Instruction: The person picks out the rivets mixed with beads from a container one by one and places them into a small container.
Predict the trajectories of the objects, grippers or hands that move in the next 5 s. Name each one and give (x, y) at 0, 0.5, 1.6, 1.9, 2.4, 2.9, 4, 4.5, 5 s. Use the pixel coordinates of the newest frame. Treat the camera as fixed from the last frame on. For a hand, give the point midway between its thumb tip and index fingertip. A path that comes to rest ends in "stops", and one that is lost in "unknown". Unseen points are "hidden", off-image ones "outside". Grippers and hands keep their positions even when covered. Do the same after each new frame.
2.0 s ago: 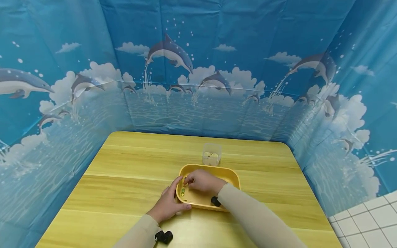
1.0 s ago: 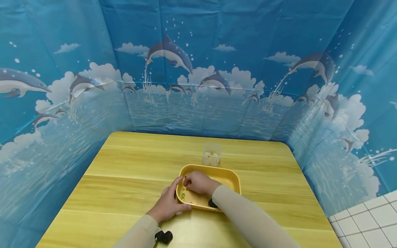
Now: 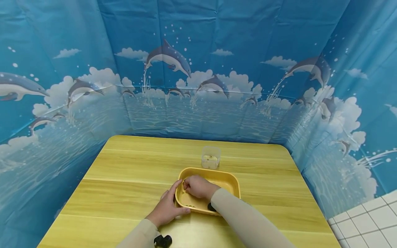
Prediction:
small metal rivet: hidden hidden hidden (189, 181) (198, 169) (207, 157) (214, 154) (214, 154) hidden
right hand: (192, 191) (192, 190) (194, 188) (197, 184) (204, 171) (213, 159) (220, 154) stops

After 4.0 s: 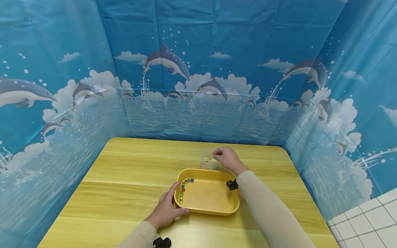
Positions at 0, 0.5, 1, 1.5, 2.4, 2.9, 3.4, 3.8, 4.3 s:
right hand: (219, 156) (220, 156) (220, 154) (211, 159) (194, 185) (190, 194) (190, 190) stops

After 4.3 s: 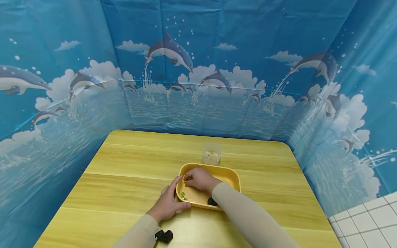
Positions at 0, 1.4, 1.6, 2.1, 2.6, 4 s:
right hand: (190, 183) (191, 184) (190, 184) (191, 183) (193, 182) (203, 170)

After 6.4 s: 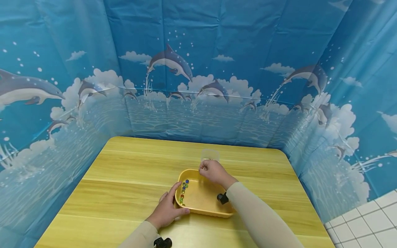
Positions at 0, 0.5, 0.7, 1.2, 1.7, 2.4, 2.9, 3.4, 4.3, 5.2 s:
small metal rivet: (200, 169) (200, 169) (200, 169) (200, 170) (200, 169) (200, 170) (200, 170) (200, 170) (200, 170) (206, 163)
right hand: (206, 172) (206, 172) (206, 172) (206, 172) (206, 172) (206, 173) (206, 173) (206, 173) (206, 173) (211, 165)

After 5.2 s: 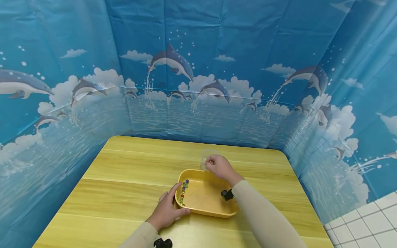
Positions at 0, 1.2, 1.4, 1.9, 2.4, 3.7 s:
small metal rivet: (206, 163) (213, 159) (213, 159) (213, 159) (212, 158) hidden
right hand: (211, 165) (219, 159) (219, 159) (218, 159) (218, 158) (222, 156)

